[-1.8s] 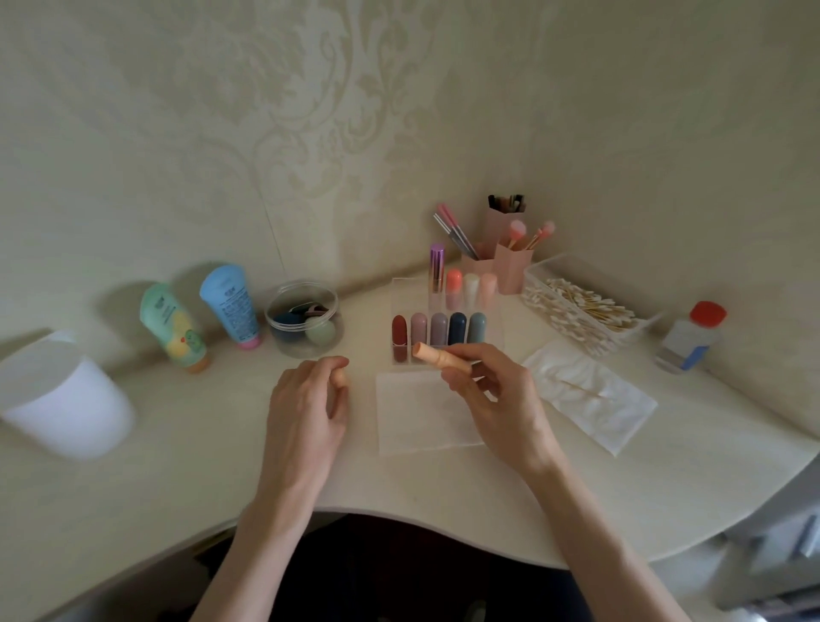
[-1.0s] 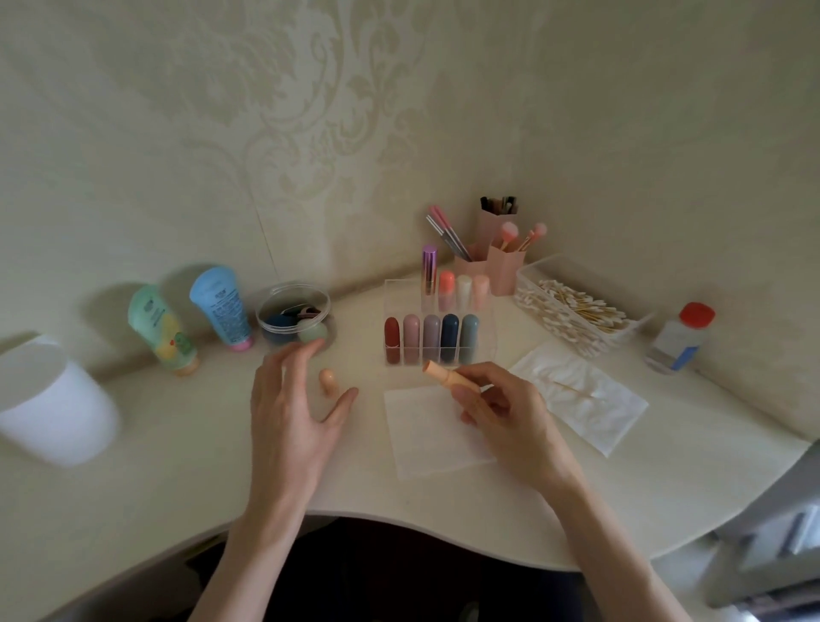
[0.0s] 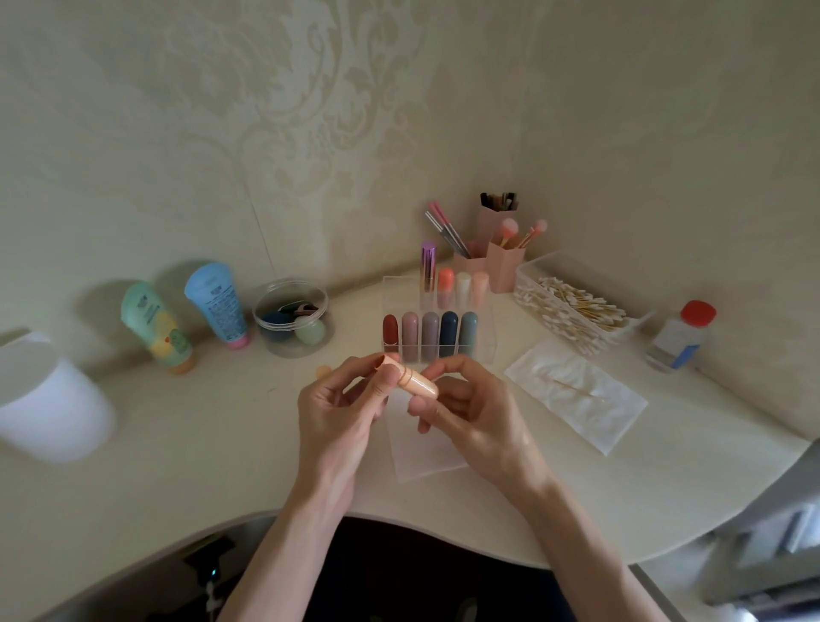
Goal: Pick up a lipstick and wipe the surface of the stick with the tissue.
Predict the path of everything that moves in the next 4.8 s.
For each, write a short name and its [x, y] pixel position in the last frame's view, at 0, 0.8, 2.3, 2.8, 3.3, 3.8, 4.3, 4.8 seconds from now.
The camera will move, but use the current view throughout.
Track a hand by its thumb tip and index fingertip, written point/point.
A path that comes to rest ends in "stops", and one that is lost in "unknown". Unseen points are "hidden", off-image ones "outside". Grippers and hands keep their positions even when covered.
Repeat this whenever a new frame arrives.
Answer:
peach lipstick with red tip: [411, 380] [408, 364] [396, 371] [399, 370] [403, 373] [406, 376] [416, 389] [420, 388]
white tissue: [428, 442] [428, 442] [440, 385] [440, 412] [428, 398] [420, 393] [421, 404] [420, 398]
left hand: [393, 364]/[396, 359] [423, 387]/[419, 360] [395, 395]/[410, 384] [399, 397]/[416, 390] [404, 400]/[418, 391] [406, 403]/[424, 393] [413, 410]/[436, 388] [416, 407]/[438, 402]
right hand: [416, 397]/[423, 382] [436, 373]/[415, 387] [443, 365]/[430, 366] [439, 376]/[418, 386] [429, 376]/[426, 368] [430, 371]/[432, 376] [424, 396]/[415, 384] [423, 394]/[416, 392]

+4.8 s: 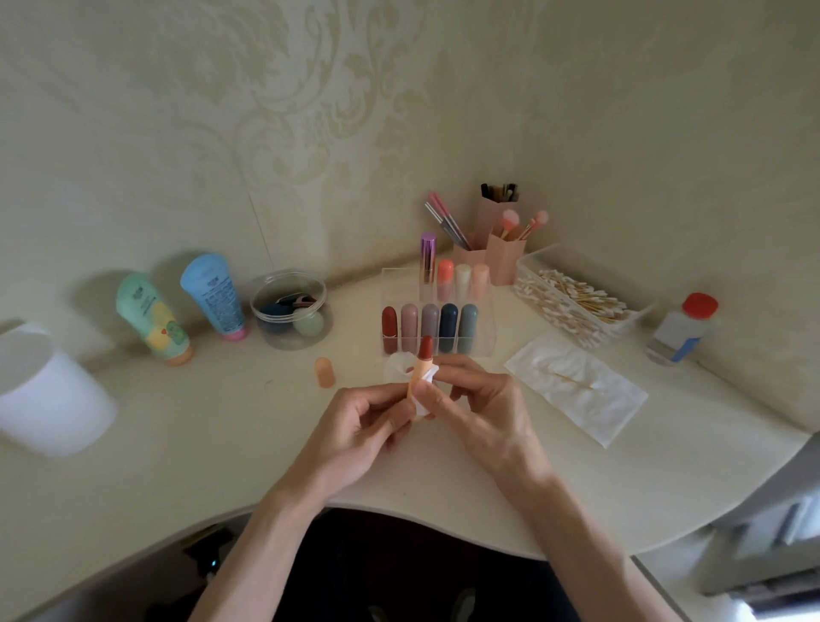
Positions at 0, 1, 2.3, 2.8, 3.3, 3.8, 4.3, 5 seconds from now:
peach lipstick with red tip: [419, 380] [436, 368] [424, 359] [433, 360] [443, 359] [437, 357] stops
left hand: [415, 399]/[437, 394] [434, 412]/[421, 400] [426, 404]/[415, 377] [434, 407]/[425, 373] [441, 416]/[435, 373] [434, 407]/[431, 369] [432, 401]/[436, 369] [425, 398]/[426, 381]
right hand: [422, 386]/[415, 384] [433, 374]/[429, 377] [425, 364]/[421, 362] [431, 369]/[430, 366] [440, 371]/[439, 369] [435, 373]/[434, 368] [436, 370]/[434, 364] [431, 364]/[431, 364]

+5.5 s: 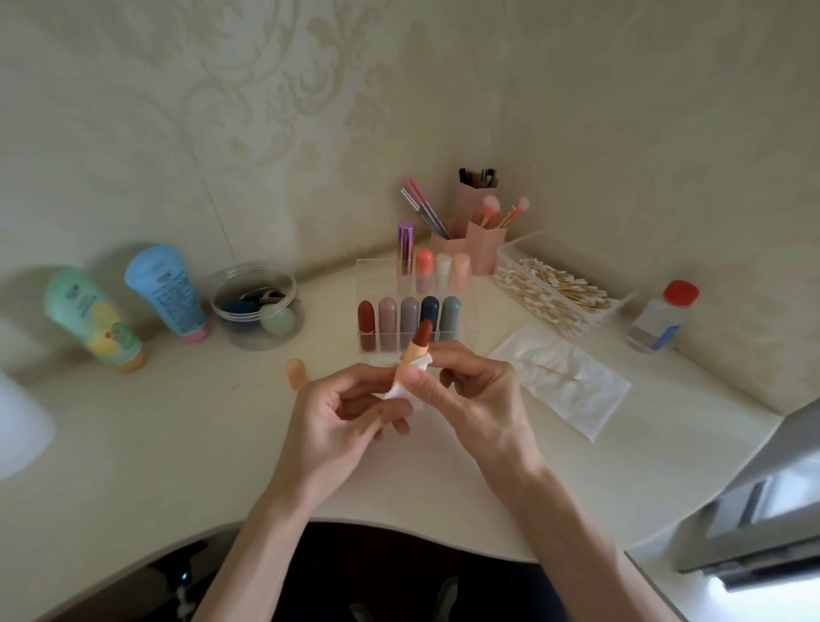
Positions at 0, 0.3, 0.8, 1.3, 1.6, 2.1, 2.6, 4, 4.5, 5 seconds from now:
peach lipstick with red tip: [411, 359] [405, 380] [388, 350] [376, 361] stops
peach lipstick cap: [297, 373] [297, 373] [297, 373] [297, 373] [297, 373] [297, 373] [297, 373] [337, 392] [354, 402] [359, 401]
white tissue: [404, 387] [427, 384] [455, 369] [479, 406] [469, 403] [468, 408] [460, 416] [365, 400] [413, 472] [410, 468]
left hand: [410, 405]/[408, 379] [413, 414]/[417, 398] [395, 383]/[391, 366] [385, 374]/[378, 372] [382, 370]/[375, 365] [382, 372]/[370, 348] [317, 393]/[314, 379] [349, 394]/[351, 381] [367, 408]/[364, 393] [351, 388]/[375, 392]
right hand: [411, 374]/[409, 369] [428, 370]/[421, 380] [487, 338]/[476, 347] [474, 351]/[454, 339] [459, 374]/[456, 329] [463, 381]/[452, 336] [443, 371]/[435, 372] [384, 416]/[367, 396] [390, 418]/[381, 406] [382, 413]/[382, 402]

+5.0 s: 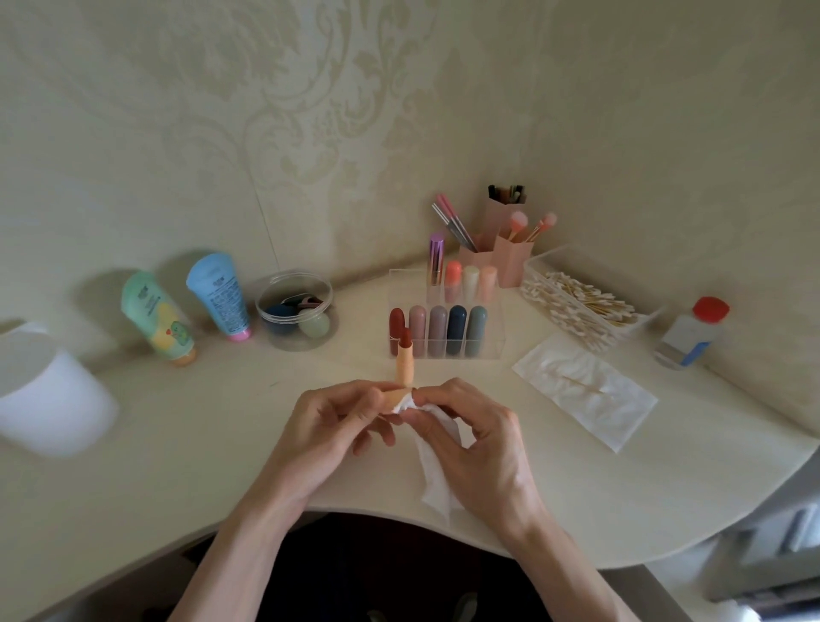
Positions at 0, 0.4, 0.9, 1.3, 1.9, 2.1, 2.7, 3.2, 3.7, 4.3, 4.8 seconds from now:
peach lipstick cap: [391, 399] [393, 397] [396, 395] [402, 390] [401, 394] [401, 393] [404, 396] [402, 395] [399, 396] [347, 380] [340, 378]
white tissue: [436, 466] [439, 456] [438, 457] [440, 455] [439, 463] [439, 459] [443, 464] [441, 463] [475, 452] [447, 396] [428, 425]
left hand: [384, 387]/[404, 392] [403, 400]/[400, 377] [390, 385]/[403, 382] [395, 393]/[410, 379] [404, 402]/[414, 398] [401, 387]/[410, 379] [395, 393]/[412, 400] [399, 402]/[410, 394] [398, 416]/[398, 384] [353, 391]/[352, 370] [347, 387]/[350, 346]
right hand: [411, 412]/[411, 403] [417, 404]/[412, 403] [419, 403]/[414, 401] [424, 399]/[418, 400] [421, 405]/[415, 402] [421, 401]/[418, 398] [422, 403]/[419, 399] [420, 405]/[420, 402] [462, 373]/[451, 389] [470, 391]/[468, 383] [438, 405]/[433, 401]

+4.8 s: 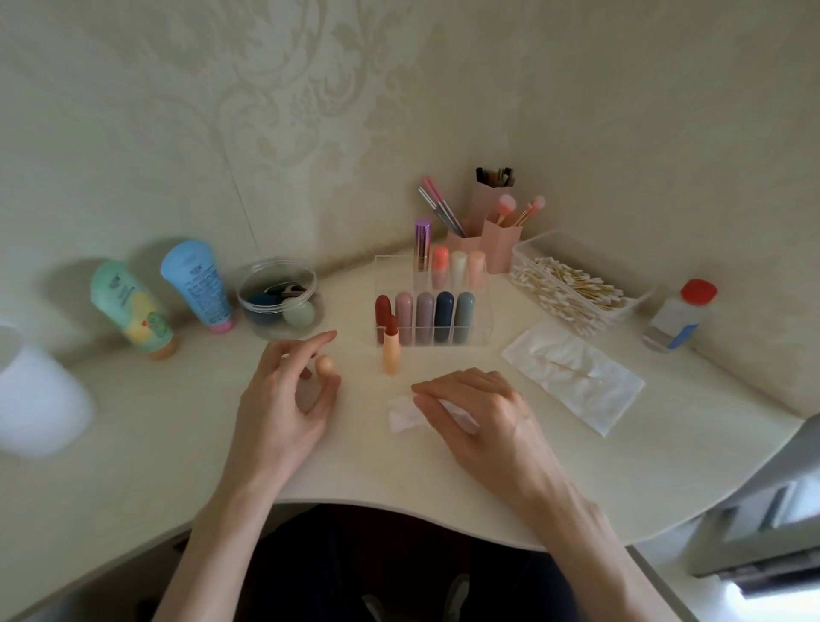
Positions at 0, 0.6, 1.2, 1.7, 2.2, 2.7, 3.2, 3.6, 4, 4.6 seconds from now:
peach lipstick with red tip: [391, 349] [392, 347] [412, 339] [393, 334] [402, 334] [406, 344] stops
white tissue: [416, 413] [451, 415] stops
cotton swab: [570, 369] hidden hidden [465, 342] [431, 345] [431, 355] stops
left hand: [333, 377]/[335, 335] [405, 358]/[388, 340] [427, 349]/[410, 347] [406, 360]/[411, 357] [409, 365]/[418, 358] [417, 375]/[425, 355] [407, 366]/[420, 359] [408, 370]/[421, 358] [419, 380]/[404, 355] [417, 377]/[421, 350]
right hand: [425, 393]/[421, 389] [528, 364]/[520, 344] [574, 365]/[571, 369] [466, 350]/[457, 340] [432, 350]/[425, 339] [428, 359]/[420, 345] [431, 360]/[424, 347] [427, 362]/[421, 351] stops

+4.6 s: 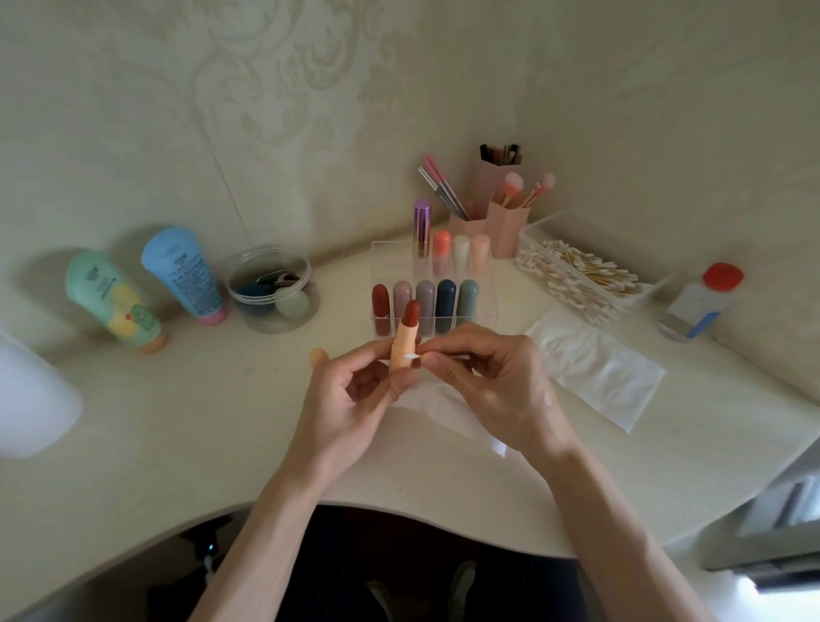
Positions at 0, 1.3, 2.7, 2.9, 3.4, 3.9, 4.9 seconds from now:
peach lipstick with red tip: [405, 342] [407, 343] [400, 347] [400, 347] [388, 335] [405, 328] [407, 326]
cotton swab: [434, 355] [437, 356] [443, 358] [443, 358] [477, 331] [491, 332] [490, 333]
left hand: [416, 373]/[420, 343] [413, 370]/[416, 351] [408, 368]/[415, 349] [406, 368]/[416, 353] [402, 356]/[396, 344] [418, 341]/[411, 331] [416, 344]/[405, 329]
right hand: [430, 358]/[421, 347] [431, 359]/[425, 348] [436, 362]/[429, 350] [435, 362]/[428, 352] [466, 333]/[464, 324] [477, 329]/[474, 321] [475, 332]/[475, 322]

